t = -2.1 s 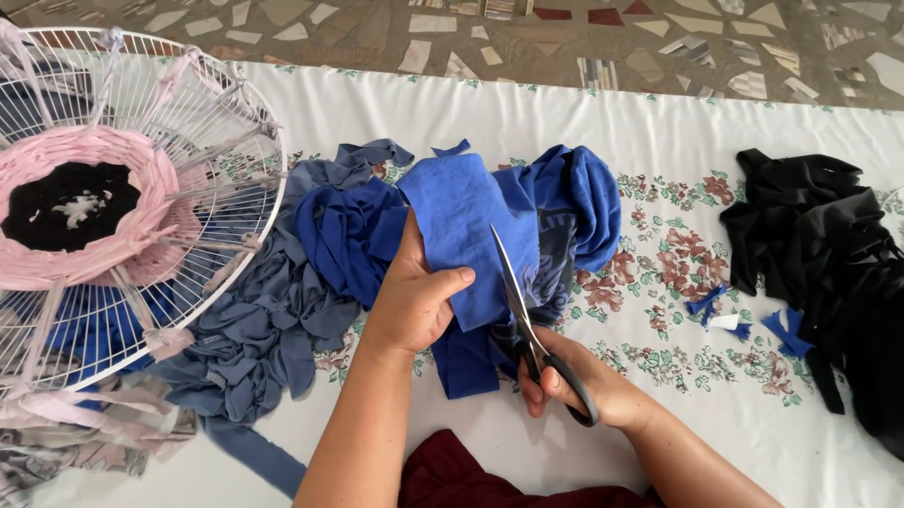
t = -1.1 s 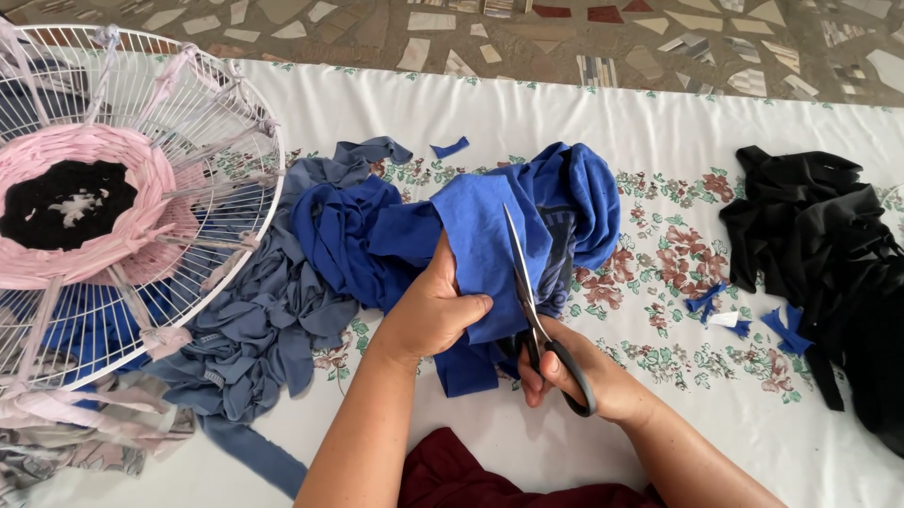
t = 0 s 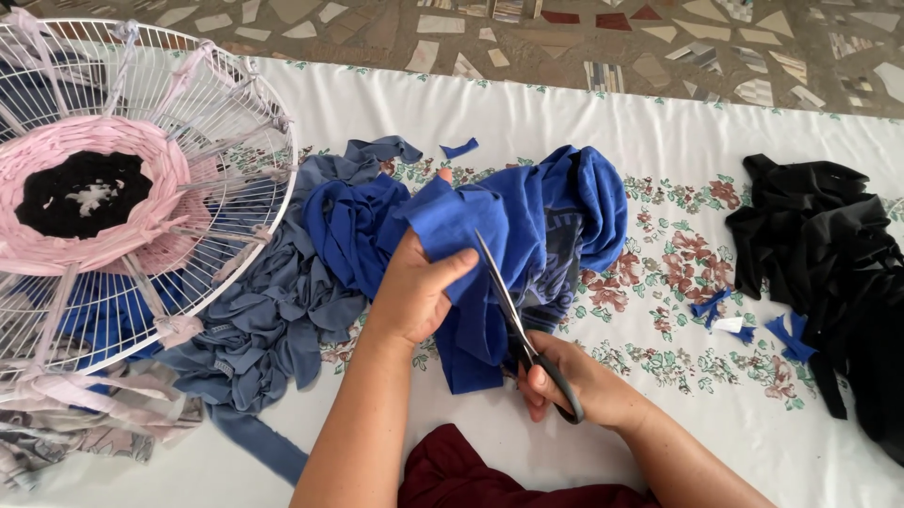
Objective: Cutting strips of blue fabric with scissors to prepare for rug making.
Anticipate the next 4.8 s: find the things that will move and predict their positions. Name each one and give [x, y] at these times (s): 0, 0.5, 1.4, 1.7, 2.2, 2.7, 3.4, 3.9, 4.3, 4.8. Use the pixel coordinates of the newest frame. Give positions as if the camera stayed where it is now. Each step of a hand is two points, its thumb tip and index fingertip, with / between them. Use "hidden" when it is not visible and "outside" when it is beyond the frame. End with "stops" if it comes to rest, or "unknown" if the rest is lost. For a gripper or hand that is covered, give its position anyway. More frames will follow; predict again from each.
black-handled scissors: [525, 343] [527, 333] [617, 278] [619, 274] [663, 278] [640, 287] [718, 260] [683, 260] [706, 263] [656, 274]
royal blue fabric: [469, 237] [475, 245] [491, 257] [490, 264] [485, 257] [509, 258] [530, 258] [530, 261] [495, 240] [503, 238]
left hand: [475, 263]/[449, 178] [493, 284]/[456, 182] [539, 298]/[533, 224] [570, 293]/[580, 245] [529, 289]/[506, 305] [557, 291]/[565, 289] [555, 369]/[572, 356] [473, 234]/[473, 210] [590, 272]/[588, 263] [603, 294]/[600, 283]
right hand: [529, 371]/[524, 381] [539, 367]/[527, 378] [567, 319]/[581, 292] [556, 319]/[584, 297] [613, 341]/[617, 315] [561, 313]/[607, 292] [636, 266]/[675, 262] [606, 280]/[638, 269] [618, 275]/[664, 267] [586, 301]/[627, 279]

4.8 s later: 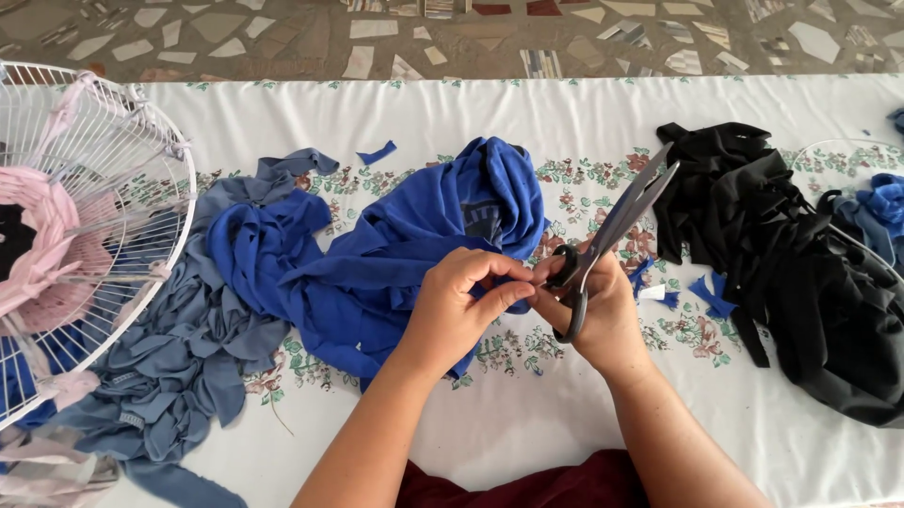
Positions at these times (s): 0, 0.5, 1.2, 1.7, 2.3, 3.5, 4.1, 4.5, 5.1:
black-handled scissors: [586, 262] [609, 243] [604, 240] [628, 243] [605, 249] [627, 240] [607, 245] [510, 297] [513, 287]
royal blue fabric: [431, 243] [451, 243] [481, 283] [463, 259] [462, 244] [465, 224] [489, 236] [451, 245] [461, 249]
left hand: [532, 289]/[527, 279] [518, 301]/[509, 275] [504, 290]/[483, 270] [500, 296]/[503, 286] [526, 283]/[525, 279] [515, 266]/[517, 267] [524, 255]/[513, 247] [451, 213]/[435, 203] [474, 225]/[470, 218]
right hand: [523, 297]/[560, 270] [544, 280]/[573, 267] [543, 278]/[570, 262] [562, 262]/[593, 257] [542, 268]/[576, 262] [563, 269]/[575, 255] [546, 283]/[564, 272] [503, 347]/[499, 310] [511, 337]/[497, 314]

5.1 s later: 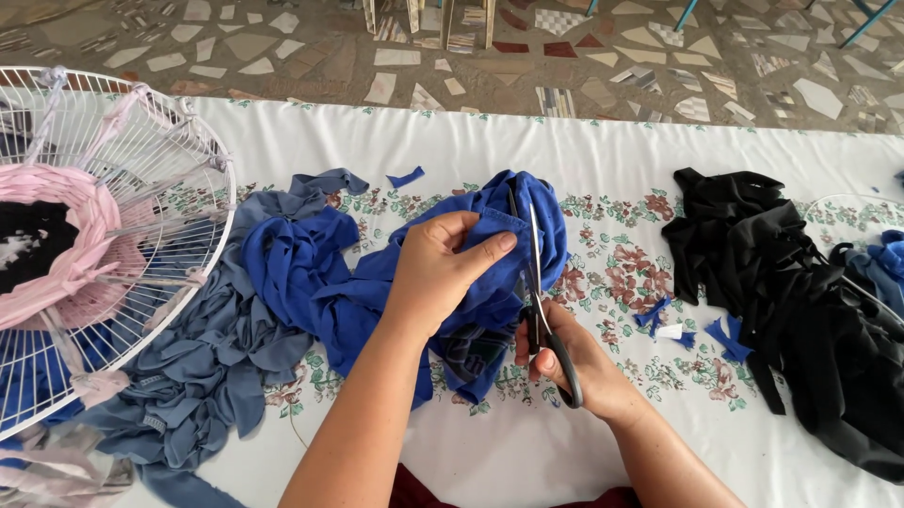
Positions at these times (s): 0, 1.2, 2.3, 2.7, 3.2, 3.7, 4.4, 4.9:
black-handled scissors: [538, 308] [546, 306] [533, 316] [530, 322] [583, 287] [785, 294] [597, 292] [737, 268]
royal blue fabric: [492, 268] [493, 259] [465, 268] [461, 286] [481, 291] [511, 270] [481, 261] [506, 305]
left hand: [507, 245]/[501, 239] [492, 222]/[496, 232] [465, 242]/[471, 246] [469, 263]/[470, 271] [493, 267]/[505, 264] [435, 297]/[446, 280] [552, 328]/[554, 330] [380, 372]/[410, 347]
right hand: [539, 356]/[519, 333] [543, 346]/[534, 350] [534, 367]/[540, 364] [539, 374]/[534, 367] [565, 326]/[552, 309] [727, 260]/[748, 281] [533, 332]/[555, 318] [672, 260]/[688, 270]

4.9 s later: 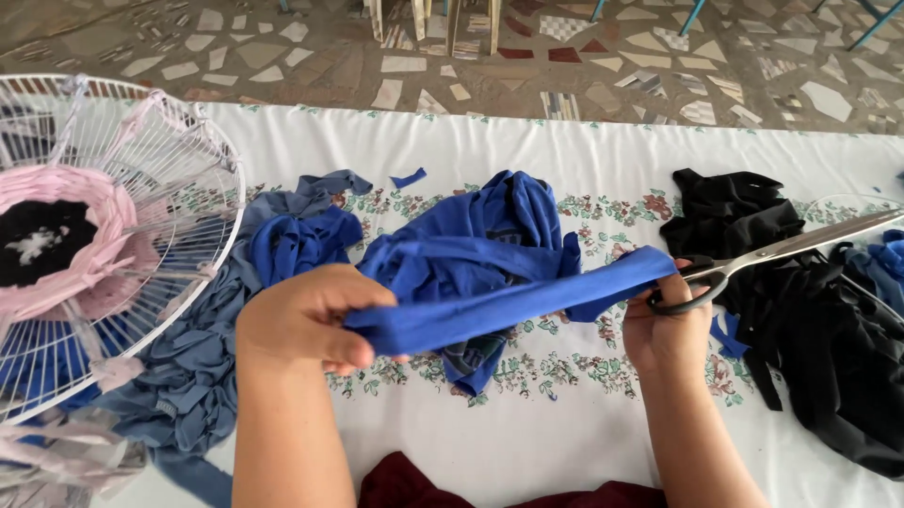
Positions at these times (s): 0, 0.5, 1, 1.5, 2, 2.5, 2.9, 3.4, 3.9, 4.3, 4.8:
black-handled scissors: [729, 267] [615, 280] [638, 273] [652, 285] [553, 327] [625, 275] [648, 274] [658, 277] [678, 275] [690, 267] [665, 274]
royal blue fabric: [497, 303] [506, 263] [497, 260] [489, 270] [466, 276] [526, 308] [534, 323] [528, 313] [540, 299] [543, 344] [548, 327]
left hand: [369, 366]/[400, 342] [506, 292]/[504, 249] [526, 295]/[539, 291] [451, 244]/[473, 224] [448, 213]/[429, 193] [537, 298]/[535, 284] [555, 310]/[545, 303] [550, 291]/[544, 287] [567, 373]/[537, 363] [503, 386]/[476, 382] [556, 288]/[552, 284]
right hand: [664, 260]/[680, 270] [564, 288]/[605, 279] [572, 302]/[589, 294] [576, 328]/[598, 309] [520, 399]/[521, 349] [554, 304]/[581, 292] [581, 289]/[606, 287] [581, 302]/[615, 286] [600, 284]/[626, 287] [619, 270]/[642, 275] [585, 288]/[616, 286]

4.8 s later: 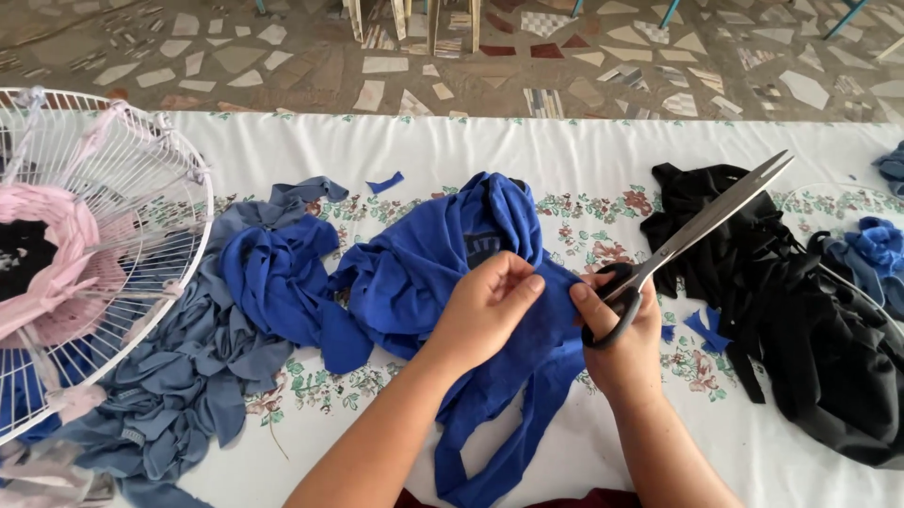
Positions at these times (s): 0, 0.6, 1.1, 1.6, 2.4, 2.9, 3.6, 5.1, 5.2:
black-handled scissors: [648, 268] [563, 271] [500, 314] [516, 301] [504, 314] [504, 326] [504, 323] [520, 339] [494, 340]
royal blue fabric: [534, 325] [472, 289] [451, 292] [478, 263] [452, 282] [444, 294] [433, 292] [466, 298] [408, 289]
left hand: [541, 285]/[536, 281] [474, 234]/[488, 238] [456, 225]/[459, 221] [490, 246]/[492, 249] [455, 231]/[467, 241] [454, 258]/[453, 267] [437, 254]/[439, 258] [465, 234]/[469, 214] [340, 182]/[336, 164]
right hand: [570, 284]/[601, 282] [544, 295]/[541, 294] [504, 353]/[484, 338] [516, 346]/[491, 331] [498, 366]/[494, 367] [507, 376]/[490, 365] [506, 378]/[508, 376] [497, 380]/[502, 386] [493, 433]/[486, 390]

